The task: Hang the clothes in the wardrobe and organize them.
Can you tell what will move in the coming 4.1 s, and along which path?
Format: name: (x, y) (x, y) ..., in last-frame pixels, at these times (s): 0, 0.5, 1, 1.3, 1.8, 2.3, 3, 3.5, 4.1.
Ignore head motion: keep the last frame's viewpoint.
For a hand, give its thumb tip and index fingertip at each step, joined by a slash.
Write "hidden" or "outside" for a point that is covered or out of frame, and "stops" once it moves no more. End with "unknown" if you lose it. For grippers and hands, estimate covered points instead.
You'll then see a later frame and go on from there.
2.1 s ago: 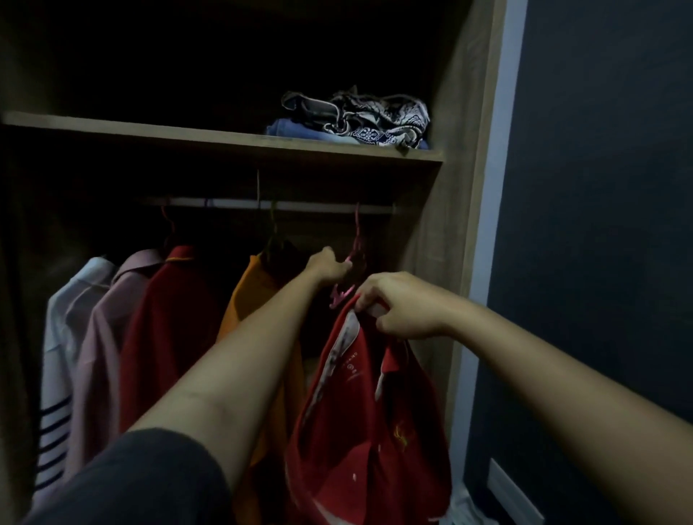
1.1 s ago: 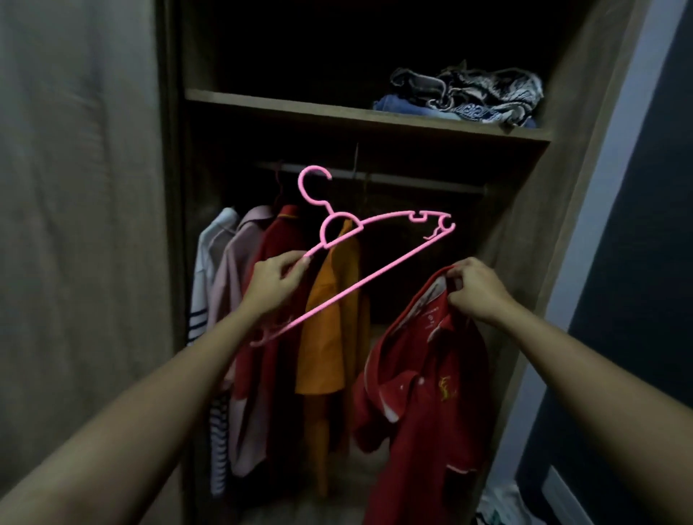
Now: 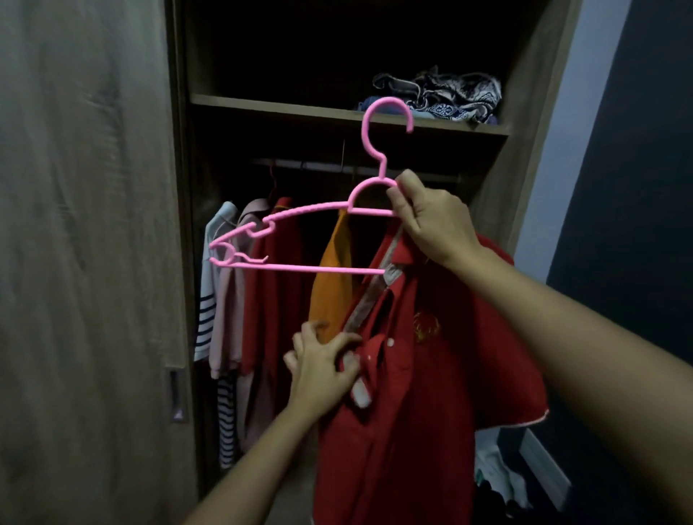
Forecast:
red polo shirt: (417, 384) (426, 429) (378, 407) (369, 388) (356, 383) (388, 317) (382, 280) (381, 244) (381, 244)
pink plastic hanger: (374, 222) (437, 305) (411, 273) (391, 259) (381, 245) (396, 215) (394, 206) stops
black and white elephant-print shorts: (442, 94) (442, 94) (442, 94) (442, 94) (442, 94) (442, 94) (442, 94) (442, 94) (426, 74)
left hand: (359, 366)/(360, 331) (285, 338)/(310, 329) (362, 302)/(352, 264) (318, 262)/(310, 259) (313, 263)/(283, 277) (384, 254)/(380, 245) (402, 242)/(393, 220) (374, 127)/(361, 101) (392, 101)/(362, 45)
right hand: (392, 192)/(402, 195) (457, 288)/(452, 283) (431, 251)/(431, 266) (441, 253)/(433, 255) (441, 248)/(436, 231) (381, 218)/(379, 228) (390, 212)/(384, 220) (407, 85)/(427, 49) (440, 53)/(432, 24)

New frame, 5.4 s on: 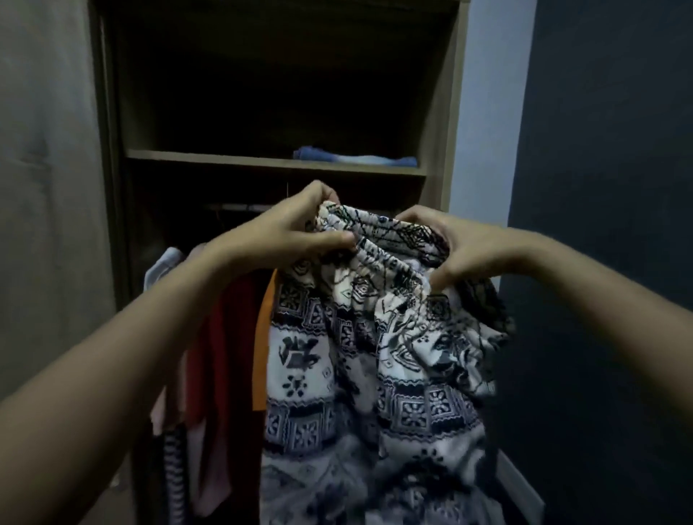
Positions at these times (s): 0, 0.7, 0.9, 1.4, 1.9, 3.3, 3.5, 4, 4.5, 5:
black and white elephant-print shorts: (374, 368) (264, 412) (258, 433) (284, 450) (277, 431) (280, 377) (273, 388) (293, 448) (297, 462) (319, 401)
left hand: (354, 235)/(338, 212) (263, 261)/(253, 255) (218, 290)/(216, 279) (250, 305)/(252, 323) (300, 307)/(303, 306) (190, 250)/(182, 247) (189, 268)/(181, 263) (239, 329)/(246, 337) (268, 424)/(262, 384) (234, 336)/(232, 325)
right hand: (416, 294)/(387, 234) (366, 395)/(363, 402) (367, 351)/(366, 358) (343, 319)/(334, 326) (338, 272)/(293, 305) (373, 410)/(368, 417) (370, 430)/(371, 434) (289, 335)/(288, 322) (312, 313)/(307, 314) (380, 350)/(369, 322)

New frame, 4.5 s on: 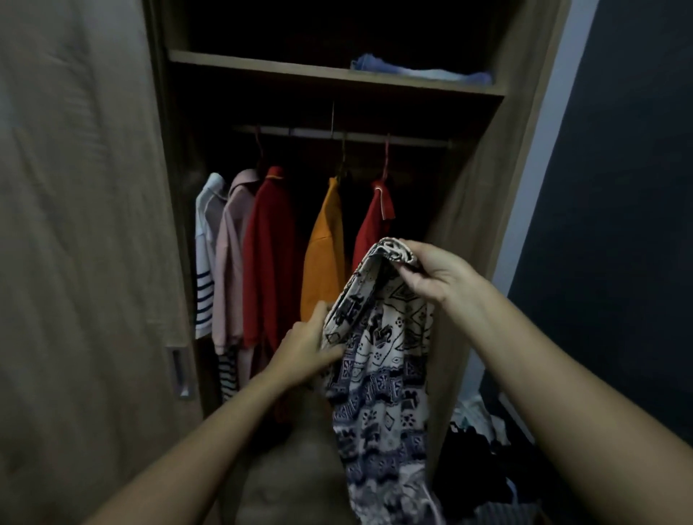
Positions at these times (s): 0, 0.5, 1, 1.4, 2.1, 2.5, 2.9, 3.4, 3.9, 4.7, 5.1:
black and white elephant-print shorts: (379, 379) (398, 327) (395, 352) (392, 384) (381, 345) (367, 408) (367, 415) (377, 354) (392, 360) (394, 381) (397, 388)
left hand: (348, 346)/(337, 311) (306, 264)/(306, 253) (313, 226)/(306, 234) (325, 318)/(321, 280) (308, 297)/(305, 294) (313, 305)/(317, 316) (303, 337)/(304, 316) (315, 300)/(312, 285) (321, 283)/(321, 306) (319, 323)/(326, 326) (321, 310)/(315, 327)
right hand: (394, 242)/(392, 243) (468, 280)/(457, 252) (485, 250)/(467, 274) (456, 331)/(437, 313) (459, 299)/(455, 308) (434, 323)/(422, 338) (445, 349)/(447, 331) (459, 307)/(455, 293) (471, 292)/(452, 314) (449, 308)/(445, 338) (470, 302)/(457, 337)

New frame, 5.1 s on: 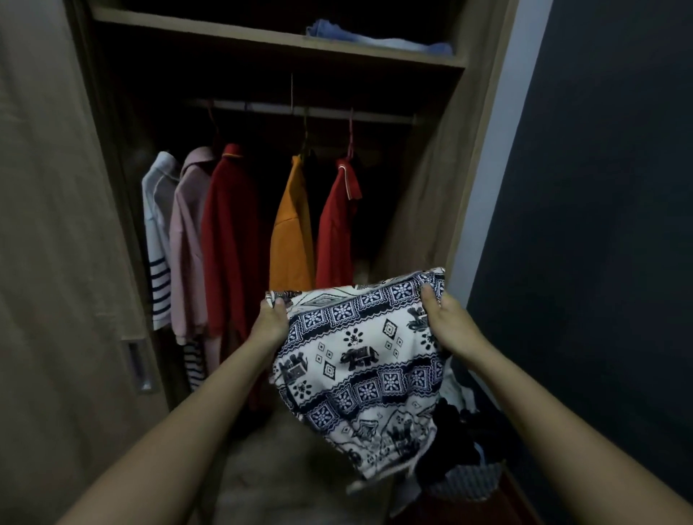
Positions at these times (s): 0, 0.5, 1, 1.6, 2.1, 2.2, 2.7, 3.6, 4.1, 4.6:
black and white elephant-print shorts: (363, 368) (370, 378) (371, 390) (379, 355) (384, 315) (385, 308) (383, 332) (374, 33) outside (363, 4)
left hand: (285, 294)/(281, 312) (319, 328)/(309, 318) (317, 325)/(310, 331) (327, 313)/(334, 294) (326, 304)/(315, 282) (330, 295)/(313, 277) (334, 291)/(332, 309) outside outside (331, 8)/outside
right hand: (431, 279)/(420, 315) (414, 362)/(409, 362) (418, 334)/(410, 350) (423, 361)/(441, 323) (436, 303)/(448, 296) (443, 288)/(450, 285) (427, 308)/(417, 321) (439, 4)/outside outside (407, 35)/outside

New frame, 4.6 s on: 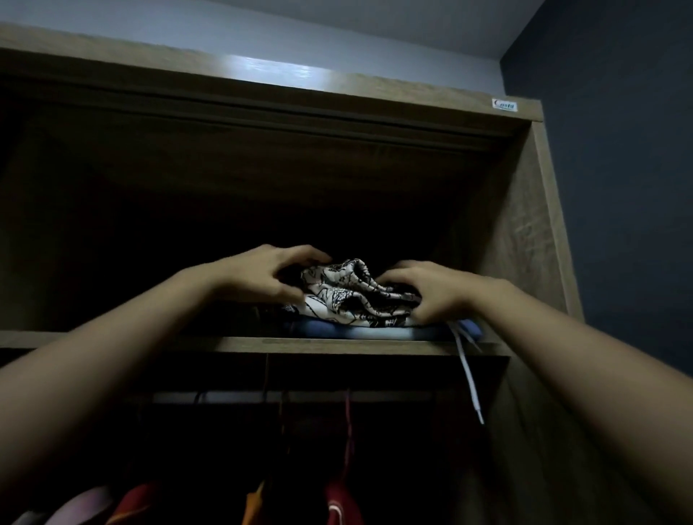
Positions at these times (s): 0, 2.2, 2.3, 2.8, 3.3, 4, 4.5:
black and white elephant-print shorts: (352, 294) (385, 305) (381, 304) (391, 317) hidden hidden hidden
left hand: (310, 301)/(332, 261) (331, 282)/(353, 243) (323, 291)/(341, 249) outside unknown
right hand: (413, 317)/(373, 280) (435, 299)/(418, 259) (432, 308)/(422, 267) outside unknown

